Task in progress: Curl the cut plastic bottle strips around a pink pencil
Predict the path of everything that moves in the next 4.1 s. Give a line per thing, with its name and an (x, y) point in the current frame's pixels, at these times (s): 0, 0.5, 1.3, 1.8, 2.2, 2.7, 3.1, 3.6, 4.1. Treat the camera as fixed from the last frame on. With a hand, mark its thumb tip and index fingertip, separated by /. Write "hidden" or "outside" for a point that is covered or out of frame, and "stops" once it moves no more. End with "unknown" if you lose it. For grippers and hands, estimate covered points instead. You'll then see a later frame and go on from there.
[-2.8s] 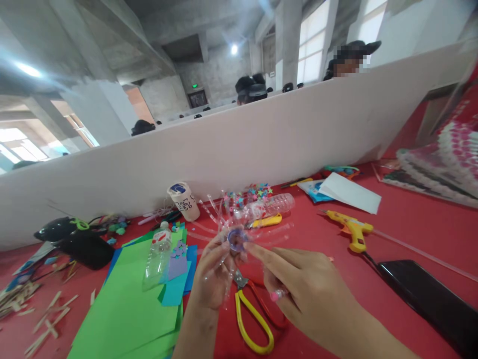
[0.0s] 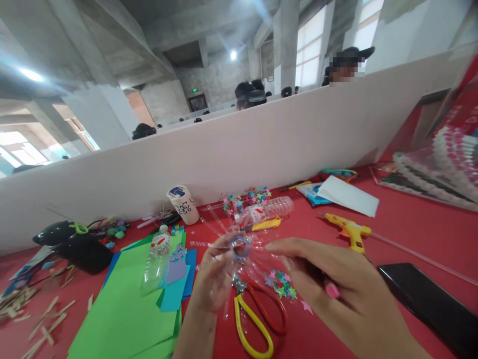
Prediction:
clear plastic bottle top cut into strips: (240, 246) (239, 246) (232, 242) (234, 244) (235, 245) (236, 244) (235, 245) (231, 248) (230, 248)
pink pencil: (328, 286) (312, 269) (330, 287) (283, 298) (282, 294) (280, 289) (278, 294) (282, 299) (278, 302)
right hand: (292, 264)/(267, 258) (277, 254)/(264, 245) (299, 262)/(265, 253) (274, 266)/(248, 260) (280, 264)/(248, 253) (277, 262)/(248, 248) (276, 266)/(244, 250) (276, 270)/(240, 258) (270, 270)/(242, 263)

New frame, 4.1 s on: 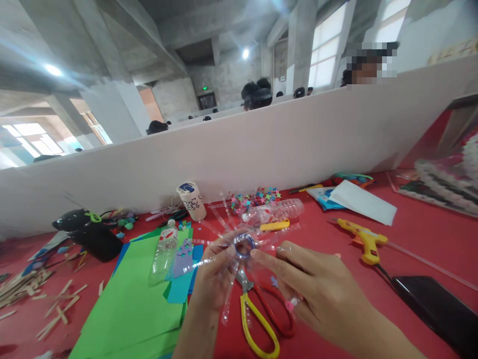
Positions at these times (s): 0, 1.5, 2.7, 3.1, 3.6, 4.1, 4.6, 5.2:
clear plastic bottle top cut into strips: (243, 245) (254, 249) (249, 246) stops
pink pencil: (294, 302) (299, 287) (383, 302) (324, 311) (311, 296) (300, 294) (290, 315) (283, 315)
left hand: (239, 249)/(242, 233) (247, 252)/(251, 235) (242, 250)/(246, 232) (244, 252)/(241, 223) (245, 251)/(245, 224) (245, 250)/(245, 224) (245, 250)/(251, 240) (243, 251)/(250, 237)
right hand: (285, 270)/(256, 260) (289, 272)/(272, 270) (318, 267)/(296, 255) (315, 295)/(269, 272) (295, 274)/(266, 255) (296, 273)/(264, 250) (292, 296)/(260, 269) (285, 297)/(254, 254)

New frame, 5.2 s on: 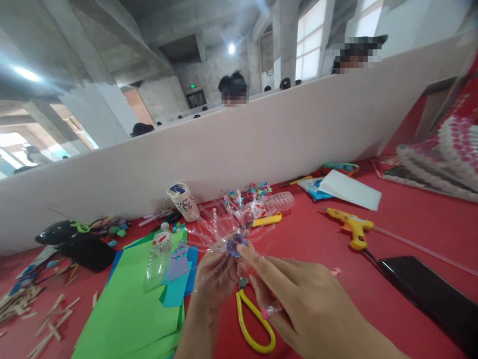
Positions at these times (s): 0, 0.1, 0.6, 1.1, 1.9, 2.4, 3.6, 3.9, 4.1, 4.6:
pink pencil: (270, 311) (270, 312) (267, 304) (269, 298) (387, 327) (280, 267) (272, 254) (278, 249) (277, 249) (272, 252)
right hand: (273, 292)/(240, 253) (273, 292)/(240, 252) (274, 286)/(243, 254) (274, 281)/(245, 249) (315, 280)/(289, 270) (270, 262)/(252, 262) (259, 254)/(254, 259) (256, 253)/(259, 259) (257, 254)/(261, 261) (257, 253)/(257, 260)

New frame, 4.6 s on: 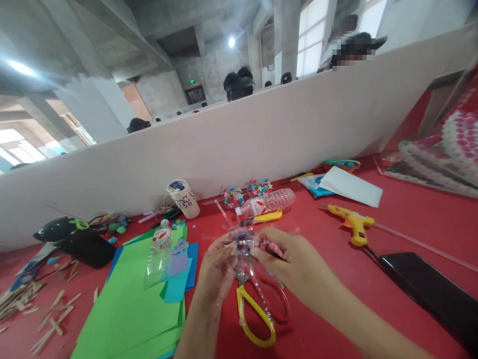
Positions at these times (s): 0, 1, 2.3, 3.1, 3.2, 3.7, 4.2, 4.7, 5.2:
clear plastic bottle top cut into strips: (243, 244) (243, 242) (239, 241) (235, 241) (234, 241) (233, 239) (229, 238) (236, 241) (232, 238)
pink pencil: (274, 248) (296, 256) (308, 260) (276, 281) (275, 281) (273, 284) (267, 282) (278, 268) (322, 259)
left hand: (238, 244)/(243, 231) (236, 243)/(241, 227) (236, 237)/(244, 246) (233, 236)/(236, 236) (232, 236)/(235, 235) (231, 236)/(234, 241) (226, 237)/(226, 231) (230, 234)/(231, 229) (231, 237)/(235, 230)
right hand: (258, 249)/(258, 257) (265, 250)/(250, 253) (276, 242)/(261, 245) (277, 266)/(245, 252) (276, 267)/(242, 249) (270, 269)/(239, 245) (270, 272)/(237, 248) (275, 263)/(247, 239) (287, 247)/(264, 235)

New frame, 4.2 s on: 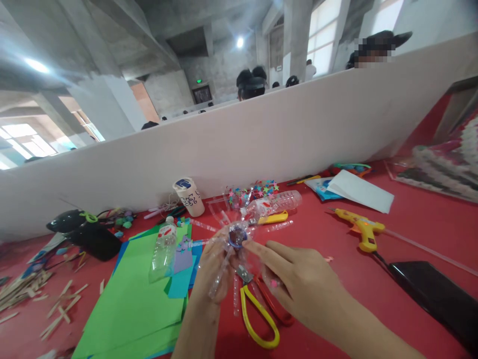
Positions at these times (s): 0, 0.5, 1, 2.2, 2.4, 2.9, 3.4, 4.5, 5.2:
clear plastic bottle top cut into strips: (237, 236) (243, 240) (239, 237) (246, 243) (238, 255) (232, 283) (234, 286) (242, 229) (245, 233)
pink pencil: (275, 282) (286, 269) (334, 261) (374, 254) (337, 254) (311, 285) (315, 285) (326, 216) (308, 229)
left hand: (234, 236)/(233, 230) (237, 233)/(238, 228) (239, 235)/(243, 229) (242, 241)/(241, 226) (235, 256)/(235, 241) (226, 285)/(224, 272) (228, 292)/(228, 277) (237, 233)/(236, 221) (238, 234)/(237, 223)
right hand: (278, 272)/(244, 247) (283, 263)/(255, 238) (297, 247)/(274, 235) (333, 241)/(306, 242) (318, 250)/(300, 245) (298, 287)/(291, 289) (297, 271)/(284, 260) (295, 218)/(285, 211) (286, 233)/(277, 234)

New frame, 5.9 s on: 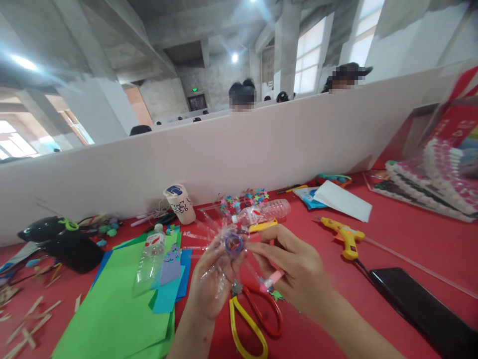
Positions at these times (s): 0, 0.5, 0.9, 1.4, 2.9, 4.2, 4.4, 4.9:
clear plastic bottle top cut into strips: (234, 244) (233, 245) (234, 245) (232, 243) (235, 243) (240, 247) (240, 247) (244, 253)
pink pencil: (273, 280) (272, 290) (271, 292) (269, 291) (269, 291) (272, 233) (267, 235) (261, 231)
left hand: (225, 246)/(226, 228) (225, 248)/(224, 230) (226, 248)/(224, 227) (225, 248)/(221, 244) (227, 250)/(222, 241) (229, 248)/(231, 236) (231, 248)/(232, 237) (238, 253)/(238, 238)
right hand: (261, 252)/(245, 251) (261, 256)/(241, 250) (261, 258)/(243, 252) (258, 260)/(239, 255) (259, 259)/(238, 248) (283, 233)/(274, 238) (279, 238)/(268, 234) (273, 235)/(259, 234)

